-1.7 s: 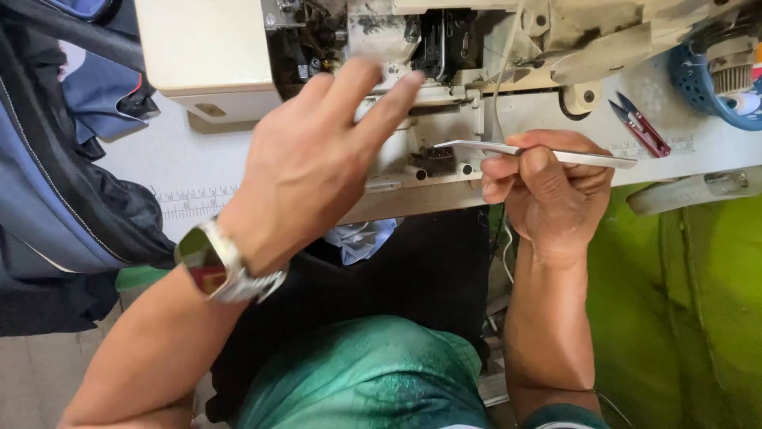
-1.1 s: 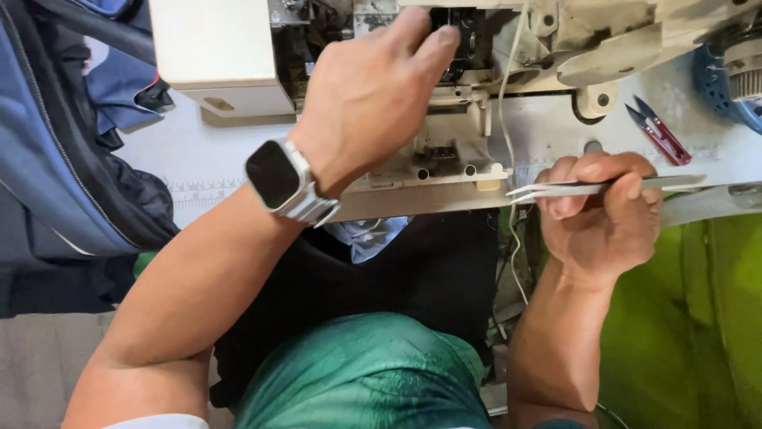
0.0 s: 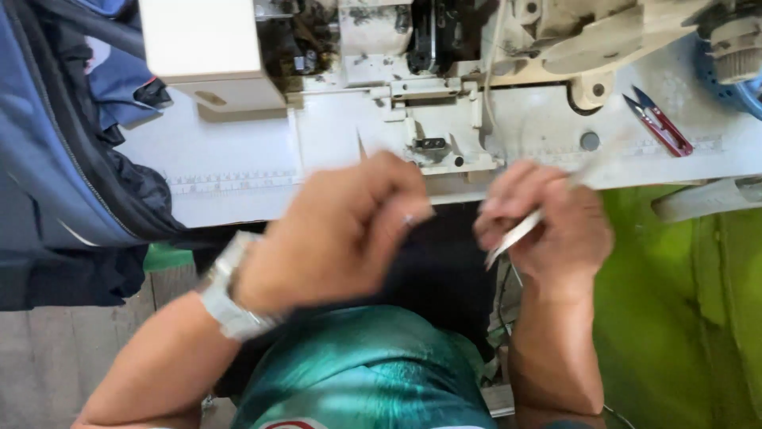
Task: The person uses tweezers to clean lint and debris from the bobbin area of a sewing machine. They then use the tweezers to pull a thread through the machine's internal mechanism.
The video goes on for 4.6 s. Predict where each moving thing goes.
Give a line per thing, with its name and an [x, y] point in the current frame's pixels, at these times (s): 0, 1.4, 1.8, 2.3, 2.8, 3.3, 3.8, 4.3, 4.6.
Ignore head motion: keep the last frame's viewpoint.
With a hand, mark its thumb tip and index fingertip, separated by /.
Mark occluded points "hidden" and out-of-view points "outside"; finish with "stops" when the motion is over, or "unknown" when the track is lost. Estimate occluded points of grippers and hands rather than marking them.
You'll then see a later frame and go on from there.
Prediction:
metal tweezers: [530, 223] [581, 263] [568, 263] [521, 224] [444, 119] [447, 130] [438, 135] [437, 131] [435, 129]
thin white thread: hidden hidden [382, 120] [410, 61] [399, 46] [393, 50] [386, 55] [398, 58] [395, 57]
left hand: [420, 205]/[417, 206] [361, 107]/[358, 106] [401, 83]/[382, 104] [395, 63]/[395, 93] [384, 57]/[383, 79] [376, 58]/[381, 85] [370, 58]/[370, 93] [381, 64]/[379, 86] [384, 66]/[378, 92]
right hand: [559, 198]/[513, 219] [571, 266]/[557, 296] [608, 307]/[562, 245] [511, 253]/[490, 231] [443, 144]/[435, 136] [440, 148]/[436, 140] [431, 148]/[428, 141] [429, 143]/[432, 152] [431, 138]/[427, 143]

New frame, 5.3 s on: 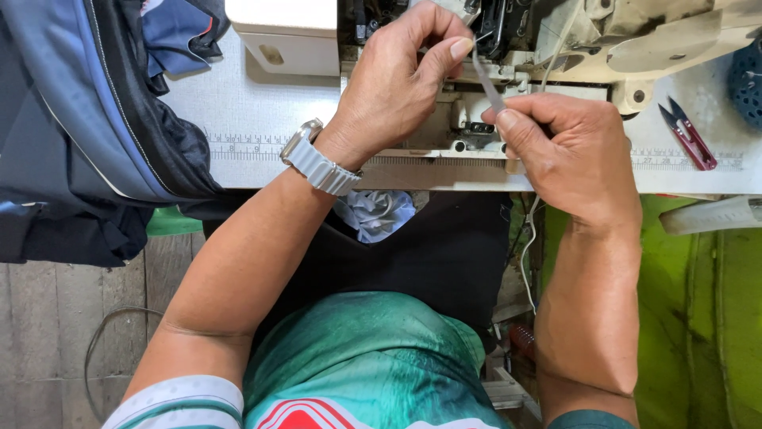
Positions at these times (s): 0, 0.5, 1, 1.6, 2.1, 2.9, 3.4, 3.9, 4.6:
metal tweezers: [497, 104] [511, 59] [504, 57] [504, 51] [502, 46] [507, 43] [507, 38] [530, 66] [572, 102]
left hand: [463, 41]/[460, 55] [469, 32]/[448, 42] [439, 12]/[435, 19] [440, 16]/[440, 16] [439, 15]/[439, 15] [440, 15]/[444, 7] [447, 13]/outside [458, 14]/outside [471, 39]/[472, 40]
right hand: [498, 110]/[488, 115] [516, 59]/[491, 76] [507, 47]/[480, 66] [513, 46]/[485, 67] [512, 48]/[483, 66] [515, 47]/[484, 67] [514, 47]/[487, 75] [538, 77]/[522, 81] [561, 122]/[586, 99]

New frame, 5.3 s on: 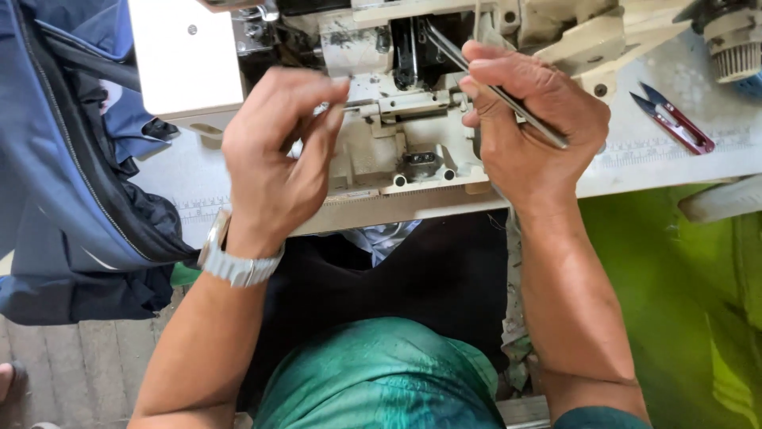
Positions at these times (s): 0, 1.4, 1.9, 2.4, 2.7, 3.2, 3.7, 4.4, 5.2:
metal tweezers: [497, 88] [440, 83] [474, 93] [469, 79] [470, 77] [464, 75] [472, 78] [466, 74] [489, 92]
left hand: [336, 101]/[348, 93] [267, 190]/[271, 183] [271, 190]/[274, 184] [271, 191]/[277, 182] stops
right hand: [465, 80]/[474, 75] [431, 78]/[412, 70] [453, 81]/[455, 78] [458, 71]/[449, 54] [464, 73]/[450, 58] [446, 68]/[440, 56] [454, 72]/[453, 57] [458, 76]/[447, 57] [466, 85]/[471, 77]

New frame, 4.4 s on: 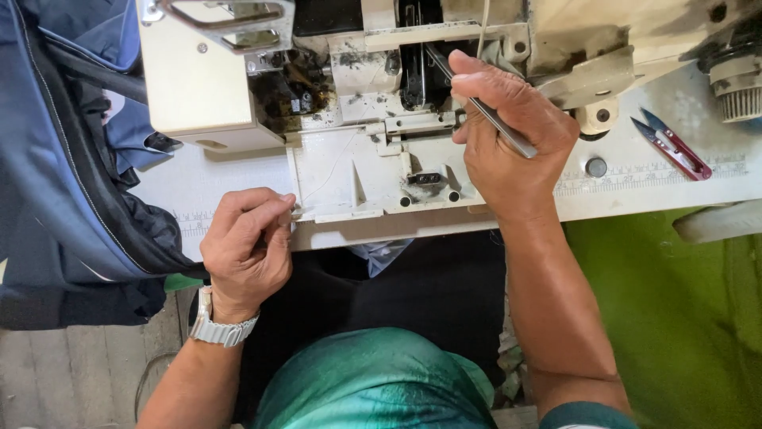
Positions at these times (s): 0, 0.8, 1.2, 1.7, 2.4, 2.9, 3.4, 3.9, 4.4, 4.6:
metal tweezers: [479, 102] [502, 122] [480, 107] [479, 106] [460, 112] [455, 110] [456, 111] [466, 117] [492, 115] [485, 109]
right hand: [470, 102]/[461, 87] [479, 113]/[484, 106] [466, 103]/[463, 86] [458, 95]/[457, 88] [451, 99]/[438, 93] [451, 101]/[430, 94] [448, 99]/[433, 90] [448, 107]/[447, 94] [470, 105]/[478, 95] [463, 100]/[470, 88]

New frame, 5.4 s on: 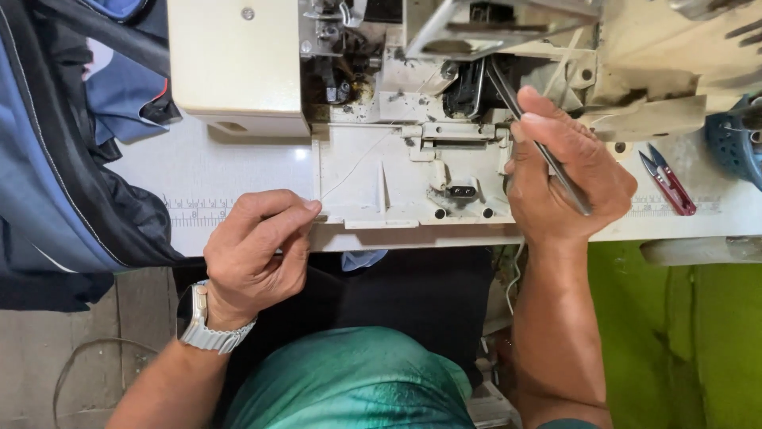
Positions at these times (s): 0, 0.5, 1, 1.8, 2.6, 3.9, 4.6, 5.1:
metal tweezers: [537, 139] [552, 158] [531, 135] [528, 134] [530, 132] [531, 137] stops
right hand: [524, 126]/[532, 126] [546, 162]/[557, 150] [517, 132]/[529, 119] [511, 125]/[519, 112] [513, 128]/[525, 115] [511, 136]/[525, 122] stops

